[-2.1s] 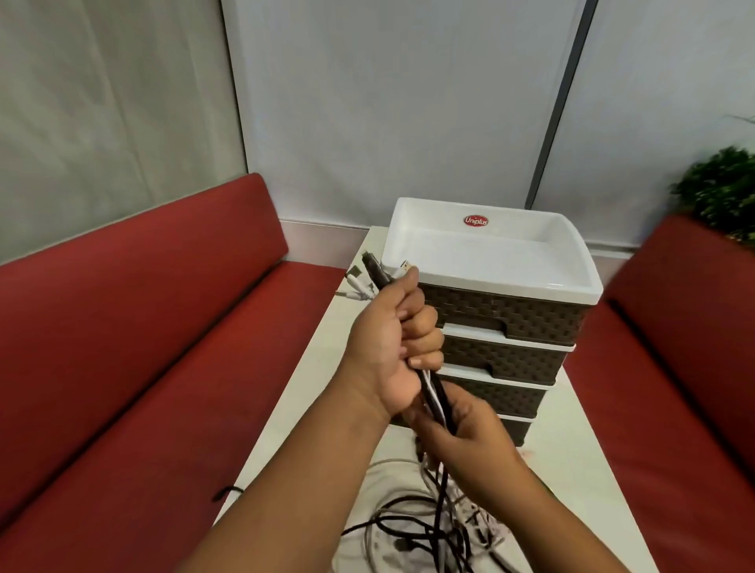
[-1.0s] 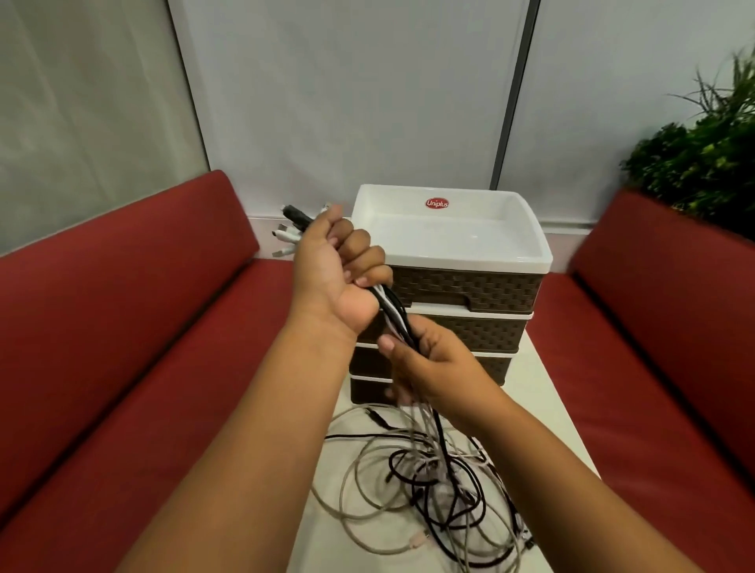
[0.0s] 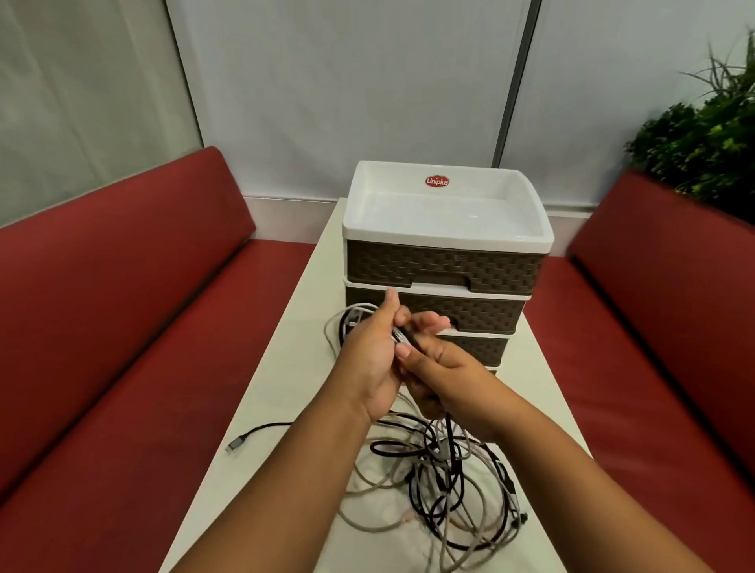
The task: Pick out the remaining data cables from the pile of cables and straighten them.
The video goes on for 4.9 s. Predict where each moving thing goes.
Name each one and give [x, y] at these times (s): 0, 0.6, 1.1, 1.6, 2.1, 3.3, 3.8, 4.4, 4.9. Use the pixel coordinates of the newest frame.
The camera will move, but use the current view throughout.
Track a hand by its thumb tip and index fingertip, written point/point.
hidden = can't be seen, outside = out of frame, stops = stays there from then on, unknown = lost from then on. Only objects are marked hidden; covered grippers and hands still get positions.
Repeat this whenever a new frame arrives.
bundle of black and white cables: [399, 338] [390, 326] [391, 301] [399, 277] [399, 306] [409, 347] [399, 371] [385, 350] [365, 310]
left hand: [393, 288]/[411, 321] [294, 191]/[297, 222] [290, 181]/[290, 210] [299, 182]/[296, 213] [312, 203]/[306, 232] [388, 244]/[392, 268] [439, 313]/[444, 310] [387, 264]/[384, 264] [346, 200]/[336, 210]
right hand: [399, 348]/[408, 369] [445, 446]/[444, 450] [470, 386]/[479, 393] [514, 271]/[506, 288] [488, 381]/[506, 383] [486, 250]/[477, 269] [454, 278]/[443, 272] [440, 409]/[443, 414] [489, 494]/[488, 495]

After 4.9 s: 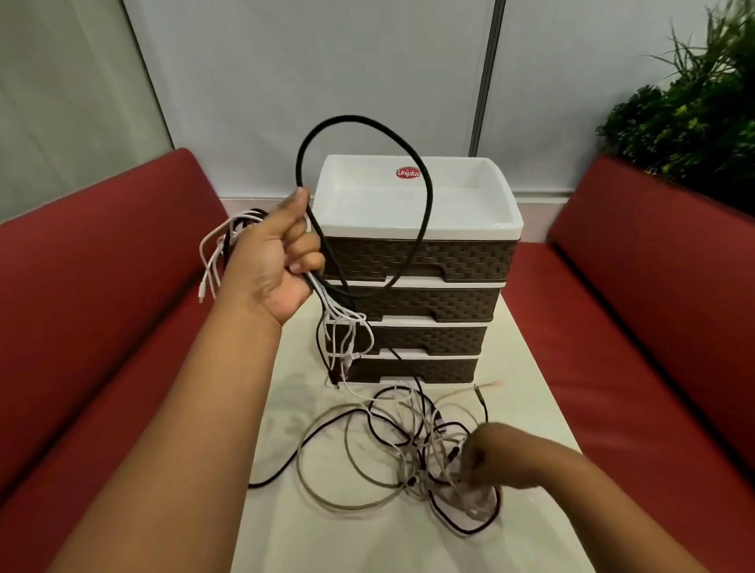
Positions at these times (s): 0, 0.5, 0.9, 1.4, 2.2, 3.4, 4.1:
bundle of black and white cables: [334, 307] [373, 326] [356, 324] [335, 332] [374, 357] [375, 432] [344, 440]
left hand: [307, 195]/[297, 206] [351, 220]/[343, 230] [292, 214]/[315, 220] [216, 227]/[228, 267] [301, 262]/[318, 301] [260, 347]/[272, 378] [294, 356]/[295, 383]
right hand: [472, 481]/[471, 482] [398, 349]/[394, 341] [523, 347]/[517, 349] [626, 430]/[615, 421] [355, 366]/[356, 366] [437, 456]/[437, 457] [356, 464]/[367, 482]

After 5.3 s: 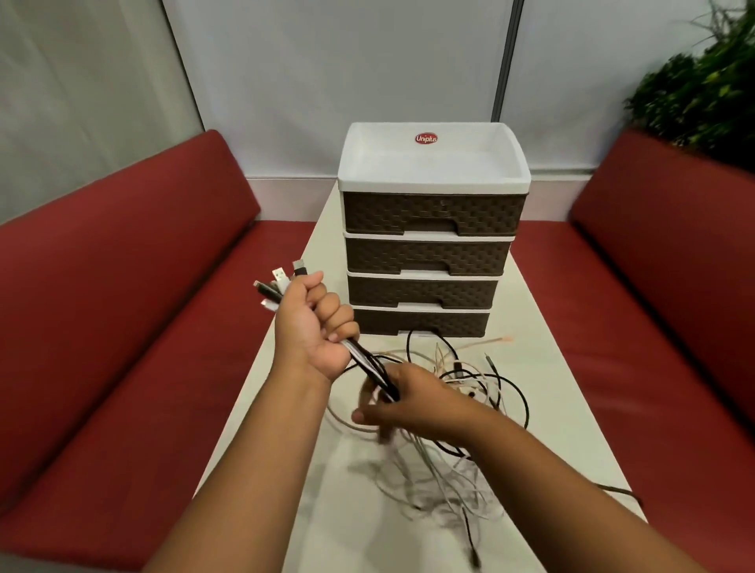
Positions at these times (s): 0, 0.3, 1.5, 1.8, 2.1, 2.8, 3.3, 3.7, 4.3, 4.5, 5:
bundle of black and white cables: [373, 369] [380, 359] [503, 359] [527, 407] [552, 412] [453, 462] [393, 452] [387, 449] [422, 443] [431, 436] [453, 423]
black cable with grey plugs: [472, 380] [472, 380] [472, 380] [472, 380] [472, 380] [472, 380] [472, 380] [472, 380] [469, 406] [478, 397] [508, 348]
left hand: [324, 277]/[308, 310] [239, 261]/[225, 298] [332, 334]/[324, 374] [356, 372]/[345, 410] [379, 369]/[377, 410] [359, 393]/[361, 435] [321, 383]/[311, 414] [316, 372]/[300, 402] [328, 359]/[319, 386] [334, 356]/[327, 384] [354, 337]/[350, 367]
right hand: [353, 420]/[365, 404] [496, 408]/[506, 410] [627, 334]/[609, 330] [628, 390]/[631, 395] [661, 394]/[662, 399] [465, 501]/[450, 453] [415, 466]/[431, 464] [423, 458]/[442, 468] [500, 407]/[508, 414] [505, 394]/[511, 403] [522, 226]/[519, 219]

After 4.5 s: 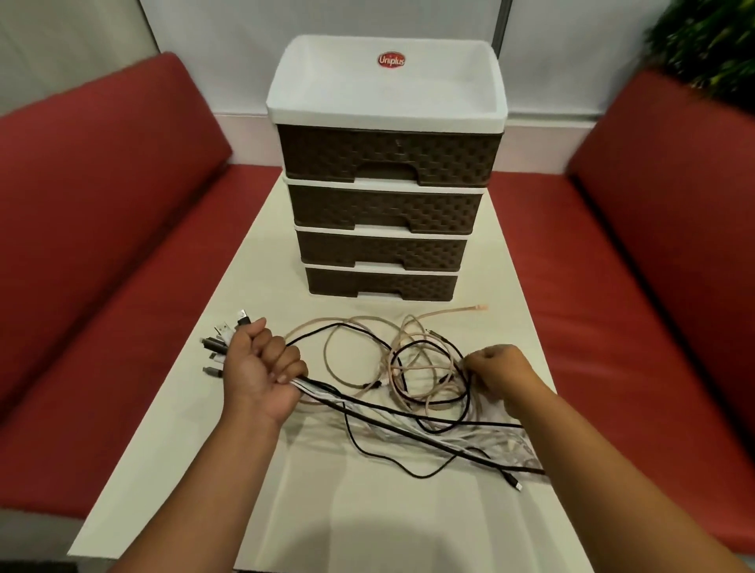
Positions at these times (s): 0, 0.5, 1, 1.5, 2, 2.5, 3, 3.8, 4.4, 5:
bundle of black and white cables: [372, 413] [396, 401] [397, 380] [372, 350] [382, 349] [359, 357] [384, 366] [369, 351] [385, 374] [398, 343]
black cable with grey plugs: [427, 372] [442, 329] [380, 323] [360, 318] [435, 303] [444, 237] [371, 197] [371, 170] [357, 143] [392, 114]
left hand: [268, 324]/[253, 357] [288, 304]/[277, 339] [322, 263]/[349, 291] [315, 263]/[341, 293] [245, 241]/[272, 277] [172, 243]/[195, 283] [291, 202]/[316, 234] [268, 200]/[285, 221] [361, 243]/[376, 249] [343, 196]/[362, 204]
right hand: [464, 365]/[469, 375] [479, 173]/[476, 163] [373, 296]/[372, 298] [372, 327]/[383, 345] [463, 301]/[471, 320] [489, 247]/[487, 269] [386, 162]/[380, 180] [409, 257]/[416, 270] [363, 77]/[366, 86] [371, 285]/[369, 286]

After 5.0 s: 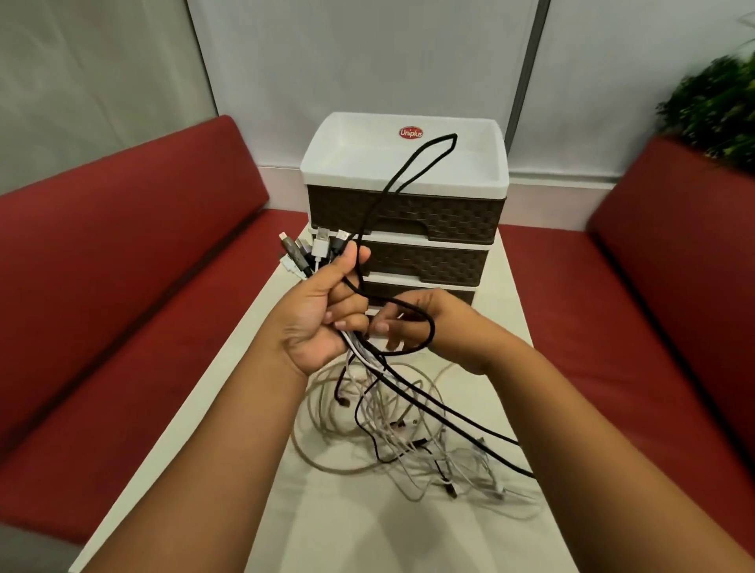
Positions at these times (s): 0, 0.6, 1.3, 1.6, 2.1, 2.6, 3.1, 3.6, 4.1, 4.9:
bundle of black and white cables: [395, 384] [390, 408] [384, 436] [416, 414] [402, 409] [392, 414] [390, 378] [395, 424] [371, 470] [331, 481]
black cable with grey plugs: [401, 183] [453, 254] [448, 390] [424, 385] [439, 387] [469, 444] [405, 385] [431, 429] [412, 474] hidden
beige cable with black plugs: [336, 443] [336, 443] [336, 443] [336, 443] [336, 443] [336, 443] [336, 443] [336, 443] [336, 443] [285, 394]
left hand: [355, 249]/[370, 257] [340, 265]/[375, 271] [350, 288]/[346, 324] [373, 265]/[374, 307] [319, 251]/[379, 257] [282, 269]/[326, 287] [307, 251]/[312, 311] [265, 327]/[250, 366] [262, 376]/[244, 411] [254, 392]/[234, 424]
right hand: [376, 328]/[374, 329] [481, 303]/[468, 308] [568, 438]/[561, 423] [411, 356]/[408, 320] [426, 379]/[453, 415] [518, 407]/[530, 430] [394, 420]/[414, 427] [496, 476]/[519, 480] [411, 386]/[418, 391] [357, 378]/[355, 366]

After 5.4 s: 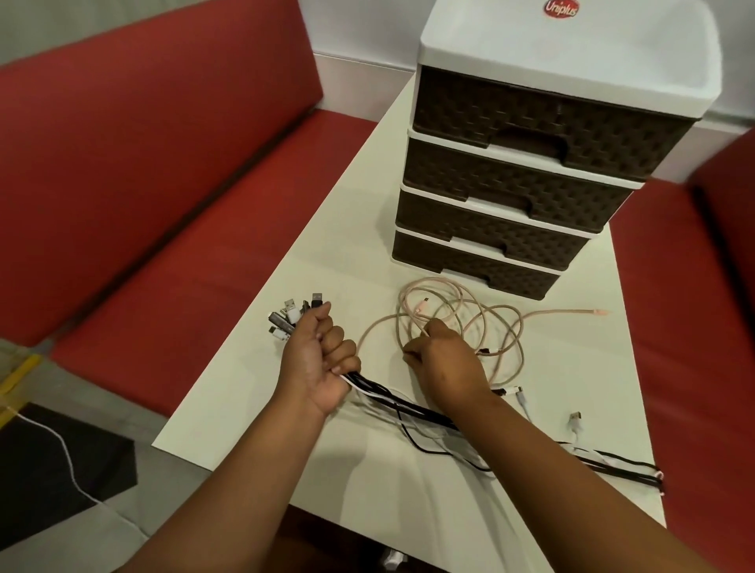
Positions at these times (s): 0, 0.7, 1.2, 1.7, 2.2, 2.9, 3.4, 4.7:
bundle of black and white cables: [401, 408] [441, 424] [462, 429] [461, 421] [448, 417] [461, 372] [463, 375] [502, 385]
beige cable with black plugs: [413, 337] [519, 288] [653, 390] [515, 356] [493, 368] [659, 302] outside outside
left hand: [333, 308]/[316, 339] [357, 288]/[365, 312] [403, 299]/[418, 310] [441, 298]/[445, 298] [430, 288]/[417, 319] [342, 247]/[351, 288] [343, 234]/[341, 275] [463, 247]/[470, 265]
right hand: [407, 351]/[408, 349] [534, 163]/[520, 174] [470, 263]/[462, 256] [427, 338]/[454, 379] [425, 378]/[457, 405] [617, 306]/[590, 321] [640, 258]/[620, 265] [523, 248]/[525, 257]

